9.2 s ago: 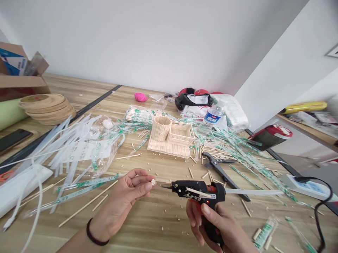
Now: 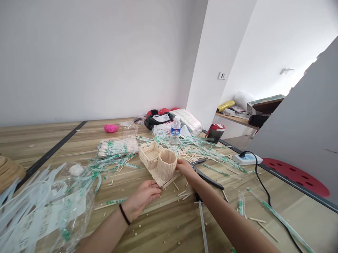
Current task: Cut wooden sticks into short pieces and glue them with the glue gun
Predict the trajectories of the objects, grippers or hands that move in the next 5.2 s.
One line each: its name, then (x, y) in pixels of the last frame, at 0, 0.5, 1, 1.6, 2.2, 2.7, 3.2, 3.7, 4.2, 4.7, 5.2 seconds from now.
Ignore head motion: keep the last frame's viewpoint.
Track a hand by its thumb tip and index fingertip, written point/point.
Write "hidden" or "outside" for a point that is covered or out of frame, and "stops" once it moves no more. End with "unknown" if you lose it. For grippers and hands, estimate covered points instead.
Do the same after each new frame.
round wooden stick cup: (167, 164) (161, 166) (143, 167) (148, 173) (154, 179) (165, 186) (161, 179) (145, 166) stops
wooden stick platform with rectangular box: (155, 164) (147, 167) (152, 162) (159, 163) stops
left hand: (164, 191)/(164, 183) (162, 193)/(164, 186) (145, 182)/(133, 167) unknown
right hand: (169, 161)/(169, 158) (162, 161)/(161, 158) (167, 179)/(162, 172) (177, 188)/(166, 180) (165, 203)/(171, 162) (168, 199)/(168, 170) (170, 196)/(171, 164) (172, 184)/(172, 167) (173, 184)/(171, 169) stops

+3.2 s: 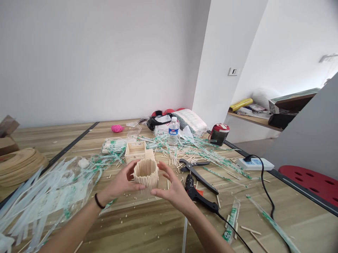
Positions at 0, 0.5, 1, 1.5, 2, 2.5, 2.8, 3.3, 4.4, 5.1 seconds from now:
round wooden stick cup: (146, 175) (137, 163) (138, 163) (140, 163) (140, 163) (142, 163) (139, 163) (137, 163) (130, 162) (130, 164)
wooden stick platform with rectangular box: (140, 155) (140, 155) (140, 155) (140, 155) (140, 155) (140, 155) (140, 155) (140, 155) (144, 161) (144, 164)
left hand: (145, 185)/(145, 160) (139, 168)/(136, 153) (141, 167)/(136, 153) (145, 165)/(134, 153) (146, 173)/(136, 155) (145, 174)/(140, 155) (138, 172)/(139, 157) (132, 170)/(130, 157) (128, 168)/(127, 159) (131, 171)/(127, 161)
right hand: (151, 190)/(159, 162) (158, 181)/(161, 165) (160, 181)/(160, 167) (161, 180)/(161, 167) (162, 181)/(161, 168) (162, 181)/(160, 169) (163, 181)/(161, 169) (163, 182)/(159, 170) (145, 204)/(142, 186) (146, 212)/(140, 196)

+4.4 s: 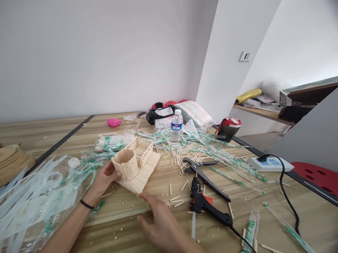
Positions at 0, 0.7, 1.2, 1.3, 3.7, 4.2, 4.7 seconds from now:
left hand: (123, 171)/(122, 159) (127, 174)/(122, 161) stops
right hand: (142, 217)/(139, 193) (144, 226)/(137, 205) (146, 216)/(137, 201) (149, 212)/(138, 200) (149, 147)/(149, 145) (148, 147)/(149, 145) unknown

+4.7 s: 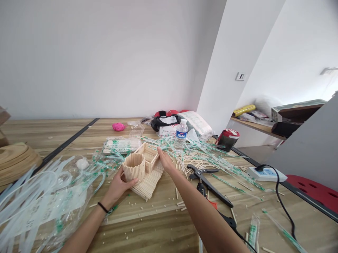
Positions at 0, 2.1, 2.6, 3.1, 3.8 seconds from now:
round wooden stick cup: (134, 168) (134, 158) stops
left hand: (139, 177)/(133, 166) (129, 172)/(133, 164) (131, 175)/(132, 161) (132, 163)/(130, 155) (131, 159)/(131, 152)

